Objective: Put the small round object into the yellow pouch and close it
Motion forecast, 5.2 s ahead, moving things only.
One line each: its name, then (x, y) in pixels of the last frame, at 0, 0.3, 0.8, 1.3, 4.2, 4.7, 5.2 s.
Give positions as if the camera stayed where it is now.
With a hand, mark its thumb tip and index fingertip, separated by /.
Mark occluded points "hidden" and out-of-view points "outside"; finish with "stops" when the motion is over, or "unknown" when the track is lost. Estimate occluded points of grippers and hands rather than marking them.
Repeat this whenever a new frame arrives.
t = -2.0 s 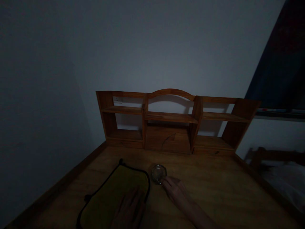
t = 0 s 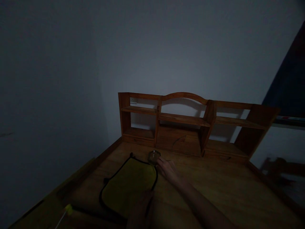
small round glass dish: (154, 157) (152, 156) (146, 153) (144, 151) (146, 151) stops
yellow cloth pouch with black trim: (130, 186) (130, 186) (130, 186) (130, 186) hidden (174, 188) (186, 187)
left hand: (150, 204)/(153, 193) (150, 204)/(154, 193) (147, 190)/(149, 185) (141, 188)/(140, 202) unknown
right hand: (159, 166)/(154, 161) (157, 163)/(152, 159) (149, 157)/(146, 153) (146, 156)/(143, 151) unknown

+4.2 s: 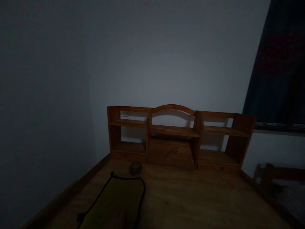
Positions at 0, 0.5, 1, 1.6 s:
small round glass dish: (135, 169) (135, 169) (137, 167) (160, 169)
yellow cloth pouch with black trim: hidden (164, 217) (179, 213) (172, 187)

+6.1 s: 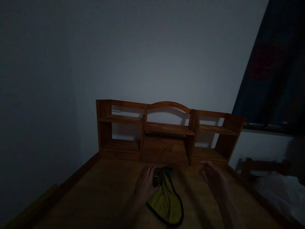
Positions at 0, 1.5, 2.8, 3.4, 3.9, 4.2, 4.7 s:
small round glass dish: (157, 177) (158, 179) (159, 178) (157, 176) (158, 177) (158, 174) (159, 171)
yellow cloth pouch with black trim: (166, 198) (163, 184) (160, 198) (160, 195) (161, 196) (155, 199) (155, 197)

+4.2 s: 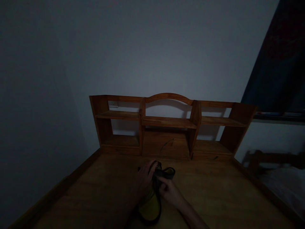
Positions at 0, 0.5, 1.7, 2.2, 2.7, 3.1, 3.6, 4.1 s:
small round glass dish: (157, 169) (157, 167) (156, 171) (154, 168) (156, 171) (157, 173) (162, 178) (158, 178)
yellow cloth pouch with black trim: (153, 194) (152, 193) (151, 197) (157, 184) (160, 189) stops
left hand: (153, 174)/(157, 163) (153, 175)/(157, 162) (152, 175)/(158, 164) (155, 171)/(153, 158) unknown
right hand: (161, 190)/(154, 177) (157, 187)/(153, 176) (161, 196)/(154, 179) (167, 173)/(169, 181) (171, 172)/(176, 183) (170, 172)/(169, 174) (164, 175)/(163, 169) (168, 175)/(165, 177)

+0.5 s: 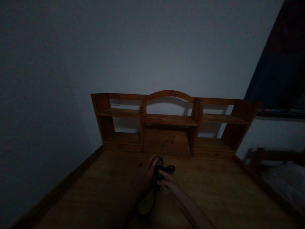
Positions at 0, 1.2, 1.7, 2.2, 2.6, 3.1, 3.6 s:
small round glass dish: (158, 164) (157, 168) (155, 165) (156, 168) (158, 170) (162, 175) (159, 175)
yellow cloth pouch with black trim: (152, 189) (152, 192) (157, 180) (160, 186) stops
right hand: (157, 184)/(153, 173) (162, 192)/(155, 175) (168, 170)/(170, 177) (172, 169)/(176, 179) (170, 169)/(169, 171) (164, 172)/(163, 167) (169, 172)/(166, 174)

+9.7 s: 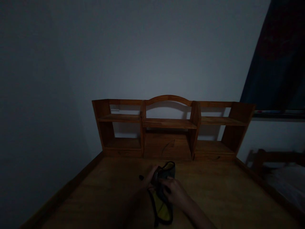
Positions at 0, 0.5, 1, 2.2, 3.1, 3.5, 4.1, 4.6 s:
small round glass dish: hidden hidden (156, 173) (162, 172) (161, 171) (162, 172) (161, 169) (158, 166)
yellow cloth pouch with black trim: (162, 195) (162, 194) (161, 192) (167, 187) (164, 183) stops
right hand: (166, 191)/(156, 183) (166, 189)/(157, 182) (166, 184)/(160, 175) (172, 180)/(164, 173) (170, 180)/(162, 176) (172, 181)/(164, 178) (174, 182)/(164, 170) (176, 177)/(168, 167)

